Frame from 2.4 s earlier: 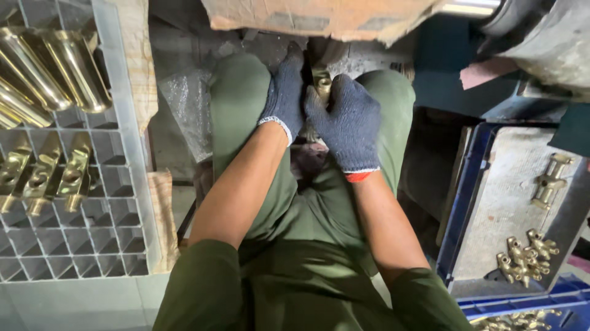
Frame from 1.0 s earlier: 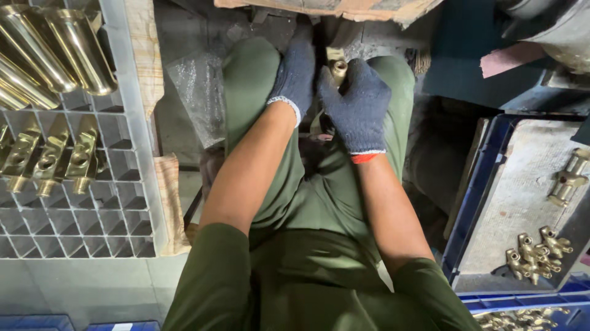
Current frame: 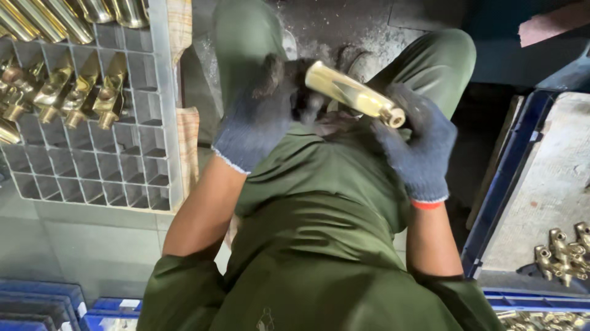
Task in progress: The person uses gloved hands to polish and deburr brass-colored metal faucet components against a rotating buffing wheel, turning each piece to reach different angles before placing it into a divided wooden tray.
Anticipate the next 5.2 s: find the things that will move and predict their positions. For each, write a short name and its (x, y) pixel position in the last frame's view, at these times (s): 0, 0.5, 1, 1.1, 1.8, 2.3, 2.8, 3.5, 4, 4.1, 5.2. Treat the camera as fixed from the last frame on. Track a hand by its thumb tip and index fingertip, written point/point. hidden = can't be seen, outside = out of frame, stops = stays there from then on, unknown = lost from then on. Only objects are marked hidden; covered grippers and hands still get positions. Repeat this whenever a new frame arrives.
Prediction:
brass faucet spout: (354, 94) (362, 66) (339, 27) (342, 24) (345, 32) (344, 104) (347, 49) (371, 109) (345, 52) stops
left hand: (280, 62)/(317, 75) (301, 60)/(312, 69) (293, 17)/(301, 33) (294, 15)/(300, 30) (305, 17)/(310, 39) (320, 151)/(320, 130) (355, 73)/(345, 61) (316, 116)/(322, 97) (336, 13)/(347, 27) (332, 18)/(341, 32) (332, 24)/(339, 34)
right hand: (376, 119)/(394, 88) (410, 75)/(407, 60) (392, 27)/(391, 25) (390, 23)/(387, 27) (388, 23)/(383, 36) (367, 84)/(361, 67) (337, 48)/(332, 45) (411, 121)/(401, 106) (328, 84)/(352, 91) (322, 74)/(347, 84) (326, 62)/(354, 71)

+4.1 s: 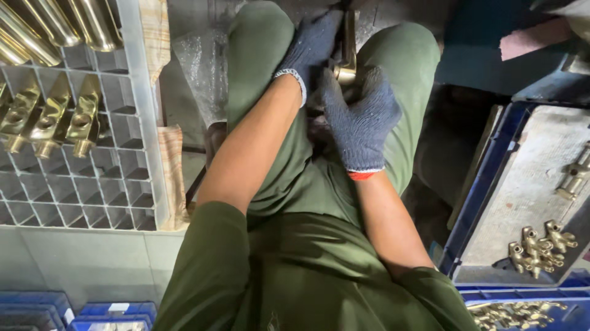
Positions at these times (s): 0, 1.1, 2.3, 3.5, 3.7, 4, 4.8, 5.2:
brass faucet spout: (348, 48) (350, 47) (368, 138) (345, 45) (346, 47) (346, 42) (374, 158) (381, 138)
left hand: (339, 14)/(347, 29) (339, 20)/(345, 31) (354, 108)/(356, 94) (324, 20)/(333, 28) (324, 22)/(332, 31) (314, 47)/(321, 44) (319, 138)/(321, 133) (332, 150)/(339, 152)
right hand: (328, 71)/(353, 82) (333, 59)/(360, 70) (365, 185)/(367, 158) (327, 53)/(347, 65) (330, 44)/(350, 61) (331, 41)/(356, 59) (384, 192)/(407, 152) (365, 164)/(375, 136)

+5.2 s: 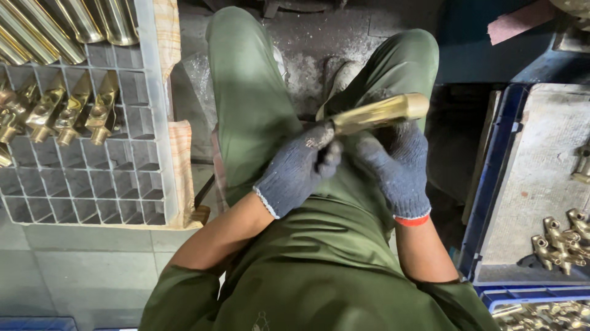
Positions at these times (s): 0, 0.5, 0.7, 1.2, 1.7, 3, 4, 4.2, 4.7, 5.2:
brass faucet spout: (378, 112) (385, 117) (377, 99) (361, 15) (339, 61) (331, 125) (116, 139) (106, 122) (62, 108) (138, 64)
left hand: (329, 129)/(336, 131) (335, 157)/(331, 144) (321, 102)/(334, 90) (345, 13)/(349, 25) (318, 31)/(321, 39) (320, 118)/(328, 109) (116, 139)/(123, 123) (99, 125)/(103, 113) (59, 95)/(59, 88) (149, 77)/(152, 67)
right hand: (363, 139)/(372, 110) (370, 134)/(365, 110) (363, 107)/(372, 79) (349, 48)/(358, 31) (332, 66)/(327, 65) (321, 118)/(340, 83) (345, 91)/(353, 75) (343, 94)/(351, 77) (343, 99)/(350, 81) (340, 99)/(346, 83)

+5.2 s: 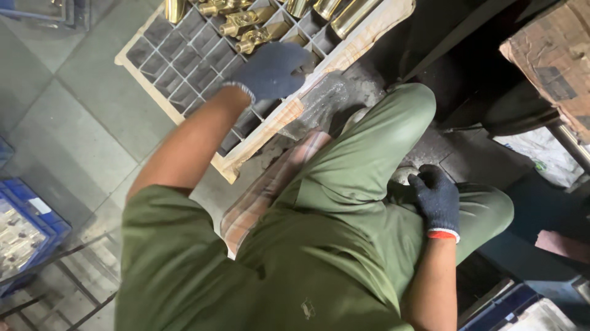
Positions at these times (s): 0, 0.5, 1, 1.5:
brass faucet spout: (306, 64) (301, 64) (298, 96) hidden
left hand: (300, 75)/(305, 69) (300, 78)/(297, 59) (406, 149)/(407, 146) (393, 163)/(392, 165)
right hand: (412, 179)/(423, 169) (415, 174)/(426, 165) (428, 178)/(436, 163) (497, 249)/(516, 232)

